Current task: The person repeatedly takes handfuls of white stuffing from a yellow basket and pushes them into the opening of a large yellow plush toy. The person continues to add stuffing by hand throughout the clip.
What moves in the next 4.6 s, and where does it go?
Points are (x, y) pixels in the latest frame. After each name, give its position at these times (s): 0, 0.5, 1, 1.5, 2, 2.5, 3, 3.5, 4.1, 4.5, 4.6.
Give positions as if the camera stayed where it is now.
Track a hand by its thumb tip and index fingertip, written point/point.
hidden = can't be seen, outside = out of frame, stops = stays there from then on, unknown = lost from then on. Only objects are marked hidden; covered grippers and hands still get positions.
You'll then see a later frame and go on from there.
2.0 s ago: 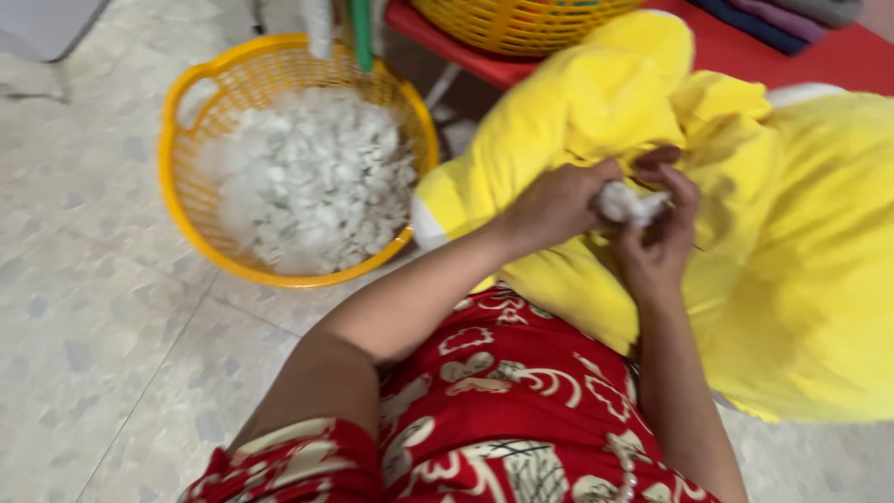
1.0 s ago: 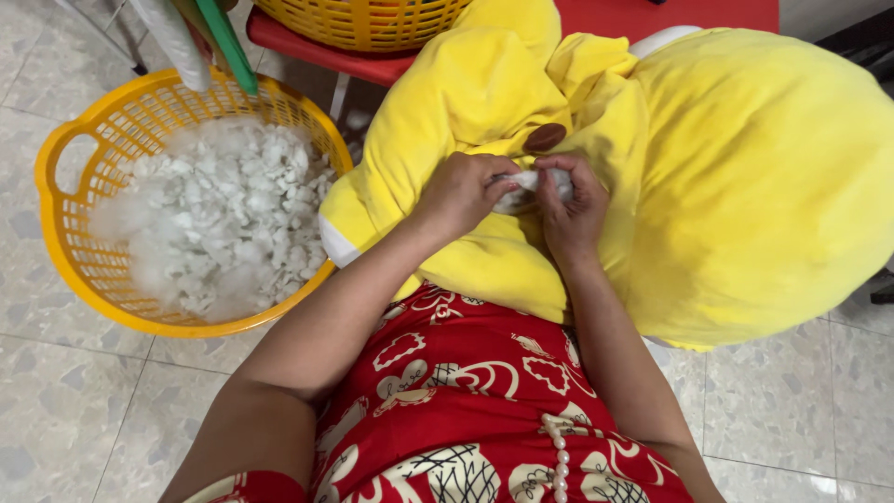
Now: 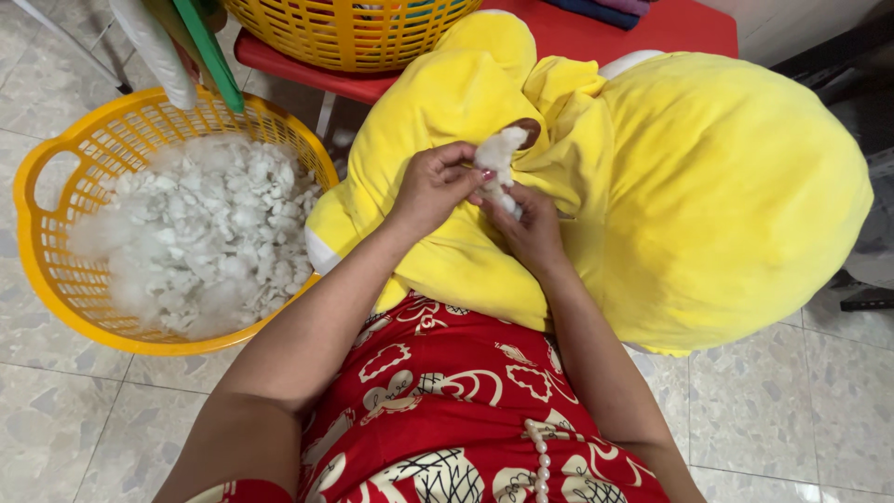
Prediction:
large yellow plush toy: (594, 193) (601, 195) (603, 183) (607, 198) (606, 197) (617, 195) (608, 189) (606, 200) (611, 204) (616, 193) (613, 189)
clump of white stuffing: (497, 162) (342, 61) hidden hidden hidden hidden hidden hidden hidden hidden hidden
clump of white stuffing: (508, 205) (536, 197) (539, 192) (564, 219) (480, 217) (476, 225) (472, 223) (477, 224) (492, 196) (261, 100) hidden
left hand: (484, 174)/(489, 164) (338, 90)/(331, 74) (247, 163)/(197, 138) (528, 196)/(541, 190) (485, 192)/(498, 180) (485, 207)/(480, 167) (480, 205)/(477, 165) (491, 202)/(491, 170) (508, 179)/(508, 176) (274, 97)/(266, 89) (254, 129)/(212, 118)
right hand: (488, 204)/(487, 196) (520, 189)/(524, 189) (522, 180)/(526, 171) (582, 191)/(567, 189) (529, 203)/(521, 190) (481, 238)/(491, 182) (511, 207)/(510, 190) (567, 187)/(572, 176) (531, 225)/(554, 193) (528, 201)/(527, 191) (528, 201)/(528, 191)

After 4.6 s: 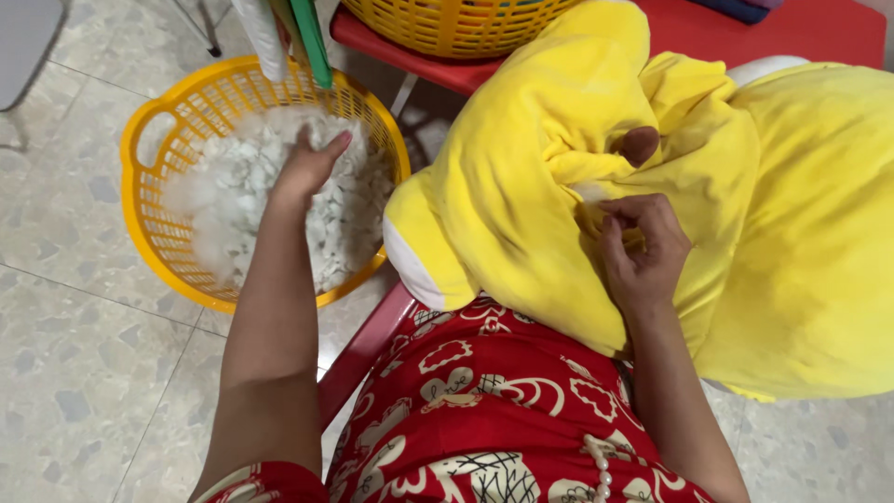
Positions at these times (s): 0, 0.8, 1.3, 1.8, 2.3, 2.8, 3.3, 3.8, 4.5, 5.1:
large yellow plush toy: (712, 217) (715, 196) (696, 187) (718, 196) (634, 178) (634, 178) (634, 178) (724, 189) (707, 184) (748, 200)
clump of white stuffing: hidden hidden (590, 196) (631, 200) (488, 130) (248, 152) hidden hidden hidden hidden
large clump of white stuffing: hidden hidden hidden hidden hidden hidden hidden hidden (595, 201) (676, 162)
left hand: (346, 135)/(311, 124) (584, 233)/(590, 206) (558, 233)/(582, 168) (605, 227)/(615, 181) (470, 169)/(476, 109) (259, 176)/(228, 132) (390, 183)/(394, 153) (592, 211)/(591, 202) (572, 198)/(574, 196) (655, 185)/(654, 161)
right hand: (610, 220)/(611, 209) (608, 245)/(605, 226) (586, 231)/(605, 178) (616, 204)/(621, 186) (486, 148)/(475, 118) (282, 168)/(246, 124) (469, 159)/(455, 135) (596, 238)/(591, 219) (593, 205)/(590, 188) (670, 158)/(674, 147)

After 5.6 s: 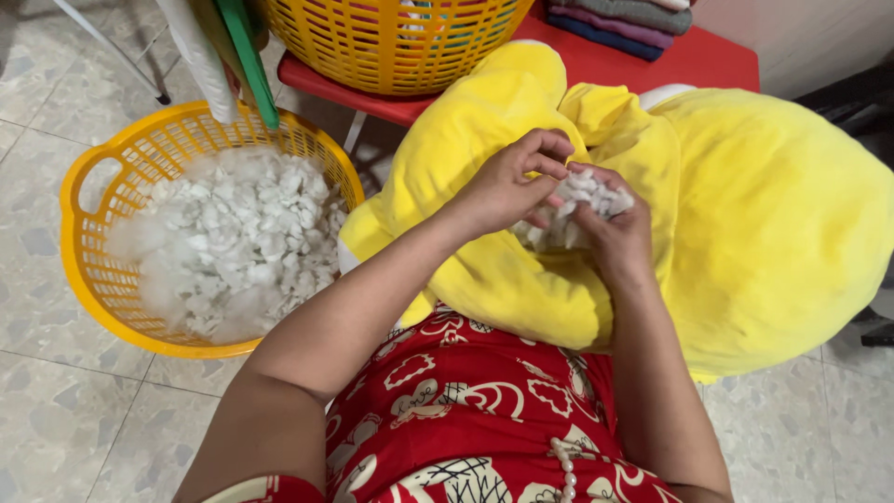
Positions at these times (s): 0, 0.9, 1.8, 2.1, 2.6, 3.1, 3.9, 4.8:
large yellow plush toy: (645, 224) (645, 224) (645, 224) (645, 224) (645, 224) (645, 224) (645, 170) (640, 175)
large clump of white stuffing: (587, 198) (620, 203) (348, 156) (267, 174) hidden hidden hidden hidden
clump of white stuffing: hidden hidden hidden hidden hidden (534, 194) (534, 194) (546, 169)
left hand: (550, 183)/(561, 150) (568, 228)/(576, 146) (298, 203)/(308, 170) (197, 249)/(180, 218) (219, 256)/(196, 229) (441, 174)/(456, 151) (530, 214)/(527, 136) (552, 176)/(556, 149)
right hand: (569, 209)/(571, 166) (618, 182)/(621, 159) (338, 143)/(323, 125) (242, 177)/(226, 167) (221, 181)/(223, 155) (513, 140)/(500, 145) (537, 205)/(547, 155) (567, 187)/(570, 165)

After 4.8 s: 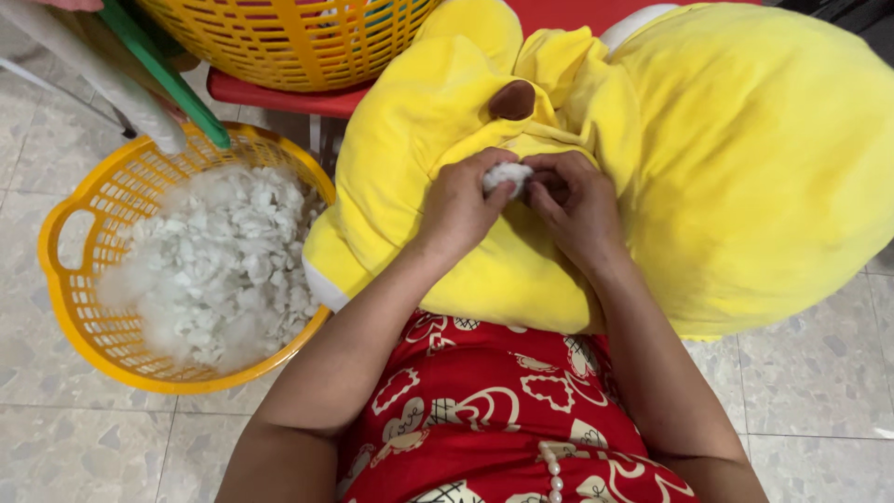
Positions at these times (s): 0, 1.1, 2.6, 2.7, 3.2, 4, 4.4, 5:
large yellow plush toy: (608, 170) (614, 187) (460, 238) (460, 238) (460, 238) (460, 238) (637, 197) (644, 201)
clump of white stuffing: (507, 177) (526, 198) (229, 233) (232, 234) (239, 227) hidden hidden hidden
left hand: (511, 188)/(510, 156) (527, 218)/(514, 186) (217, 248)/(215, 234) (213, 246)/(207, 235) (129, 284)/(107, 274) (415, 248)/(413, 223) (477, 226)/(472, 206) (455, 272)/(450, 259)
right hand: (534, 192)/(533, 168) (537, 209)/(547, 173) (236, 239)/(225, 210) (245, 240)/(238, 222) (246, 243)/(242, 222) (487, 225)/(484, 221) (570, 237)/(558, 210) (531, 182)/(550, 181)

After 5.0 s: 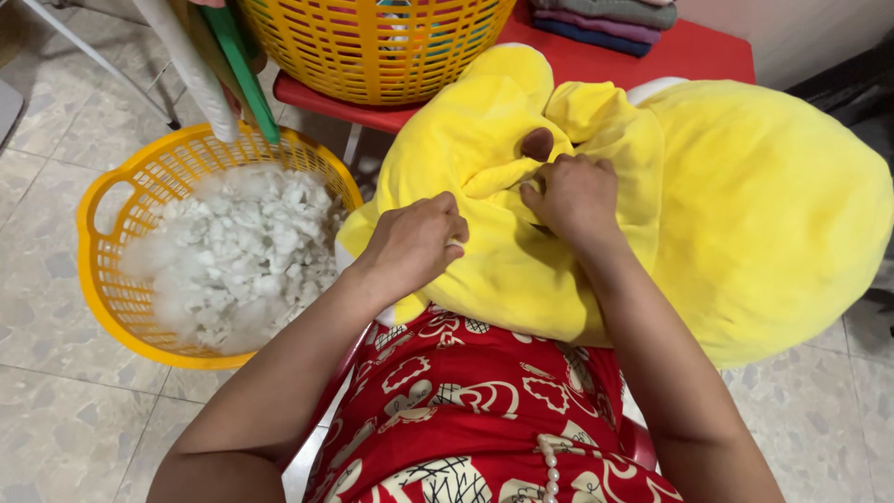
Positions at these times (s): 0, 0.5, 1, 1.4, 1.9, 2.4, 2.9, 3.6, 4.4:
large yellow plush toy: (629, 212) (613, 216) (610, 206) (600, 204) (541, 171) (515, 189) (513, 142) (625, 202) (623, 221)
left hand: (460, 254)/(456, 243) (519, 199)/(516, 197) (393, 167)/(393, 162) (272, 245)/(269, 195) (215, 223)/(227, 203) (175, 248)/(164, 228) (170, 193)/(135, 154) (502, 201)/(511, 189) (493, 184)/(498, 150)
right hand: (532, 188)/(549, 189) (542, 202)/(547, 199) (529, 239)/(528, 223) (517, 234)/(524, 221) (494, 228)/(504, 211) (494, 250)/(494, 238) (469, 206)/(466, 176) (584, 218)/(570, 184) (505, 205)/(499, 166)

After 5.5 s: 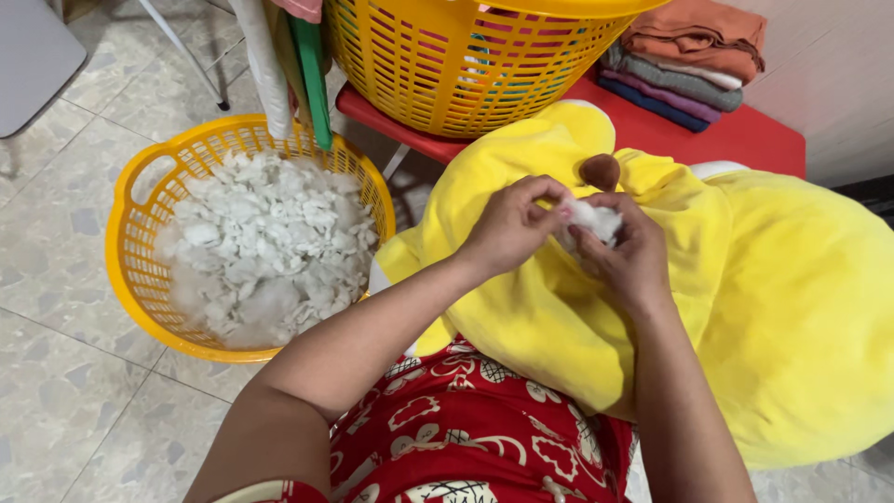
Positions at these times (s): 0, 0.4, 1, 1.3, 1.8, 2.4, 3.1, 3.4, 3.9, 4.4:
large yellow plush toy: (677, 293) (677, 293) (677, 293) (677, 293) (677, 293) (677, 293) (677, 293) (677, 293) (677, 293) (577, 241)
clump of white stuffing: (591, 221) (609, 225) (600, 208) (588, 207) (540, 178) (279, 206) (290, 222) hidden hidden hidden
left hand: (574, 213)/(572, 206) (597, 217)/(591, 210) (580, 186)/(568, 187) (572, 193)/(560, 192) (529, 190)/(533, 167) (283, 229)/(279, 218) (285, 234)/(278, 229) (313, 245)/(277, 220) (398, 229)/(389, 196) (639, 269)/(641, 277)
right hand: (574, 228)/(584, 204) (596, 238)/(614, 216) (603, 250)/(608, 221) (624, 247)/(633, 191) (552, 203)/(561, 197) (302, 209)/(291, 175) (303, 215)/(303, 206) (331, 224)/(321, 176) (436, 239)/(423, 208) (608, 289)/(615, 252)

